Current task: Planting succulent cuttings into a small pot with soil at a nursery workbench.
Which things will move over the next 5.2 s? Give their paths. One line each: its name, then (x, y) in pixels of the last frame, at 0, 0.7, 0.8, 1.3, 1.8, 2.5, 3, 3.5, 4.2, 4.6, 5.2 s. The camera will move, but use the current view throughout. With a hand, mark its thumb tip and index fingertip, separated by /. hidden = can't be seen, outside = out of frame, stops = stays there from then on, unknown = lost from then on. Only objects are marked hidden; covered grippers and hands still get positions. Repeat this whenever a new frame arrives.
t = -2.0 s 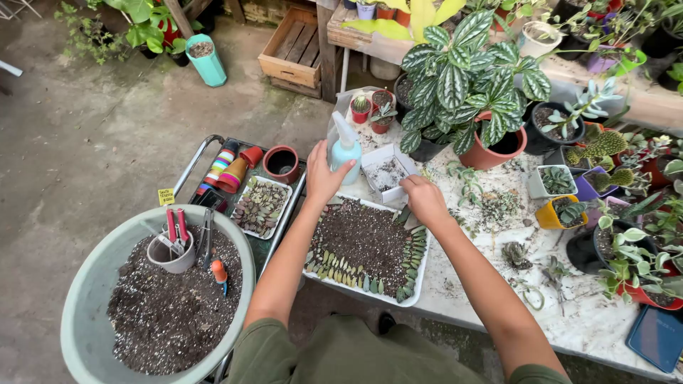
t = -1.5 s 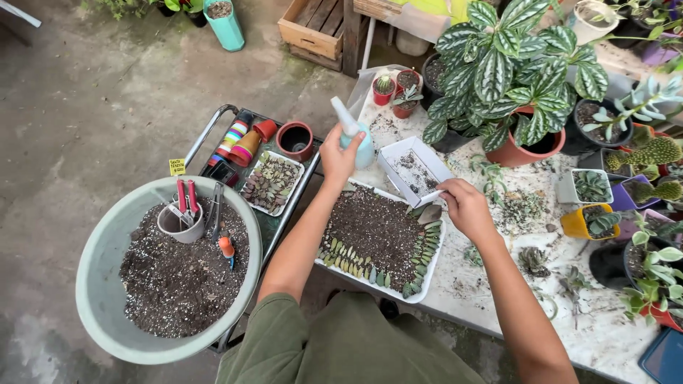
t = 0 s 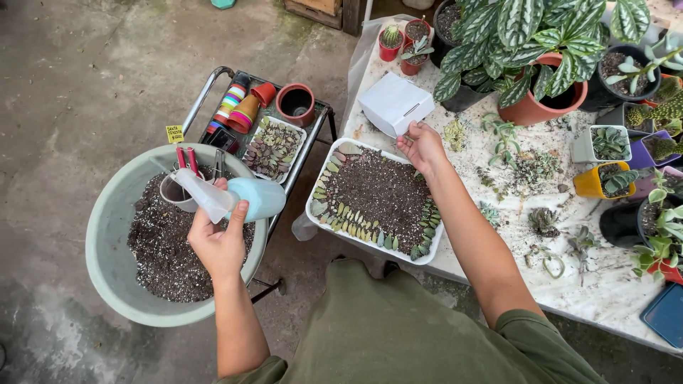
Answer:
light blue spray bottle: (241, 199) (243, 207) (254, 212) (343, 169) (413, 129) (384, 167) (384, 173) (345, 62) (385, 70) (388, 73) (384, 76)
small white cardboard box: (396, 103) (340, 119) (357, 131) (559, 215) outside (493, 216) (413, 205) (396, 107) (387, 109) stops
left hand: (244, 201)/(224, 189) (249, 210)/(229, 198) (263, 218)/(244, 205) (348, 170)/(340, 143) (435, 122)/(428, 101) (418, 178)/(403, 160) (411, 191)/(398, 164) (357, 59)/(335, 30) (405, 59)/(395, 38) (408, 61)/(398, 44) (403, 61)/(398, 50)
right hand: (413, 122)/(410, 124) (373, 150)/(367, 146) (391, 162)/(384, 158) (578, 266)/(581, 255) outside (515, 259)/(523, 246) (446, 228)/(442, 224) (385, 139)/(394, 138) (430, 155)/(433, 139) (489, 213)/(492, 202) (511, 234)/(515, 224)

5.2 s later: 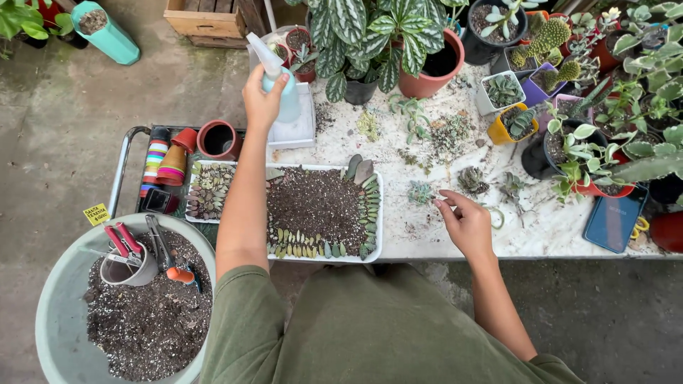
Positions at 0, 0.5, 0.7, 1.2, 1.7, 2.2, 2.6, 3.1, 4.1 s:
white tray of soil and succulent leaves: (315, 211) (315, 211) (315, 211) (319, 212) (312, 209) (299, 205) (295, 203) (290, 203) (297, 208)
left hand: (286, 74)/(278, 66) (274, 96)/(246, 74) (231, 144)/(228, 149) (250, 205)/(256, 209) (237, 204)/(246, 210) (226, 202)/(232, 207) (227, 198)/(231, 204) (228, 202)/(214, 203) (436, 205)/(427, 181)
right hand: (439, 204)/(441, 193) (430, 218)/(430, 212) (408, 213)/(406, 204) (388, 214)/(385, 206) (379, 209)/(376, 201) (366, 205)/(363, 196) (391, 205)/(389, 196) (461, 208)/(463, 198) (509, 220)/(510, 210)

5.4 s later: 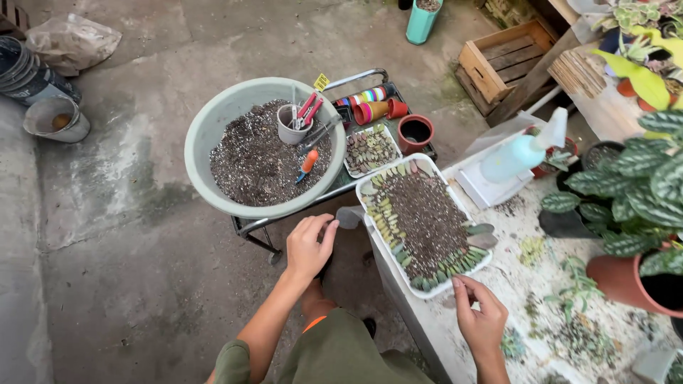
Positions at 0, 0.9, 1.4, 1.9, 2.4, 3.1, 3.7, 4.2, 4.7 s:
small dark red plastic pot: hidden hidden hidden (346, 100) (341, 103) (369, 48) (478, 244) outside outside
left hand: (335, 223)/(332, 220) (290, 62)/(291, 62) (274, 62)/(276, 63) (287, 60)/(289, 60) (286, 62)/(288, 62) (303, 56)/(301, 45) (466, 276)/(499, 242) outside outside
right hand: (455, 283)/(455, 276) (356, 101)/(353, 99) (342, 117)/(343, 119) (347, 103)/(348, 103) (345, 107)/(344, 106) (371, 57)/(376, 55) (459, 260)/(470, 262) outside outside

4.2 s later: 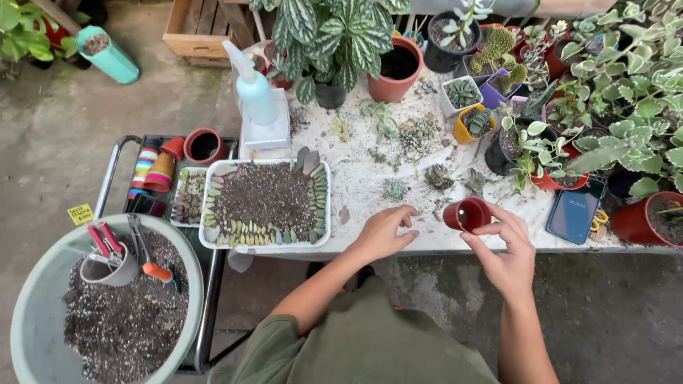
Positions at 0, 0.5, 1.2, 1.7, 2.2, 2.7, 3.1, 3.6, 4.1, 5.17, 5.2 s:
small dark red plastic pot: (466, 214) (398, 231) (319, 206) (362, 208) (361, 218) (372, 197) stops
pale green succulent cutting: hidden hidden hidden hidden hidden hidden hidden hidden (391, 181) (370, 189) (371, 189)
left hand: (415, 235)/(416, 216) (407, 251)/(400, 213) (338, 221)/(311, 197) (381, 216)/(351, 199) (375, 220)/(345, 212) (384, 203)/(351, 190) (383, 206)/(355, 190) (383, 207)/(352, 188) (373, 222)/(345, 208) (368, 195)/(365, 185) (367, 194)/(366, 184)
right hand: (466, 236)/(476, 234) (405, 255)/(413, 230) (385, 206)/(394, 180) (403, 202)/(407, 180) (439, 184)/(436, 170) (427, 187)/(423, 179) (422, 183)/(417, 175) (406, 178)/(401, 172) (390, 182)/(385, 177) (375, 185)/(372, 182) (375, 185)/(373, 182)

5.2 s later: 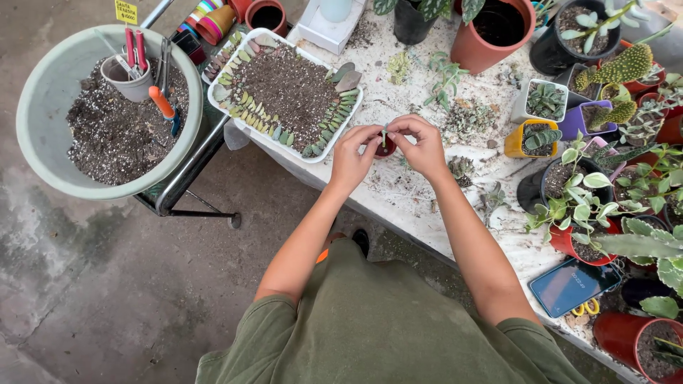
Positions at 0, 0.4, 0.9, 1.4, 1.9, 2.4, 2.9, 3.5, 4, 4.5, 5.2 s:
pale green succulent cutting: (383, 134) (394, 132) (390, 129) (383, 126) (383, 123) (383, 127) (377, 132) (379, 136) (379, 138) (389, 142) (410, 179)
pale green succulent cutting: hidden hidden hidden hidden (419, 144) (428, 132) (393, 136) (387, 140) (386, 142) (417, 151) (420, 182)
left hand: (377, 137)/(382, 126) (385, 131)/(389, 123) (378, 127)/(380, 122) (372, 125)/(375, 121) (373, 123)/(375, 120) (373, 128)/(374, 124) (371, 132)/(374, 128) (373, 133)/(376, 132) (374, 135)/(376, 134) (384, 146)/(388, 144) (403, 177)/(405, 173)
right hand: (390, 133)/(389, 129) (400, 131)/(399, 128) (414, 138)/(410, 131) (404, 167)/(401, 161) (423, 148)/(424, 138) (439, 133)/(437, 126) (399, 136)/(402, 127) (390, 138)/(392, 130) (388, 140)/(390, 132) (418, 149)/(422, 139) (422, 180)/(421, 175)

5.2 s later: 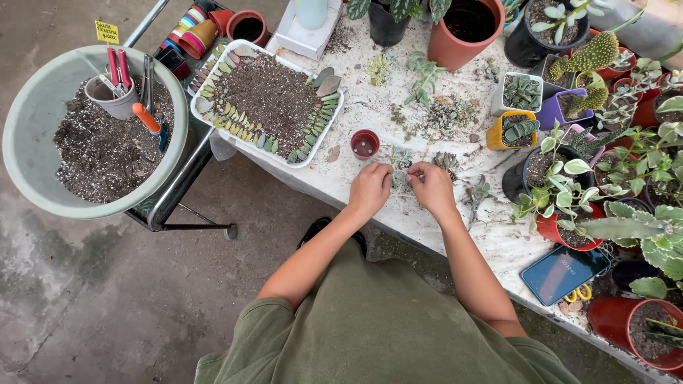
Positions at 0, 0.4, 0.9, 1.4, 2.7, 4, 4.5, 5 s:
small dark red plastic pot: (365, 144) (365, 144) (362, 142) (321, 164) (89, 128) (51, 131) (39, 138) (36, 145)
left hand: (389, 175)/(392, 172) (371, 173)/(367, 163) (376, 156)/(345, 123) (333, 175)/(289, 151) (7, 212)/outside (30, 174)/(16, 166) (65, 149)/(25, 140) (64, 146)/(32, 145)
right hand: (409, 178)/(408, 173) (437, 179)/(436, 172) (437, 185)/(438, 178) (340, 167)/(334, 143) (103, 130)/(84, 119) (59, 123)/(62, 121) (38, 139)/(49, 130) (44, 133)/(57, 122)

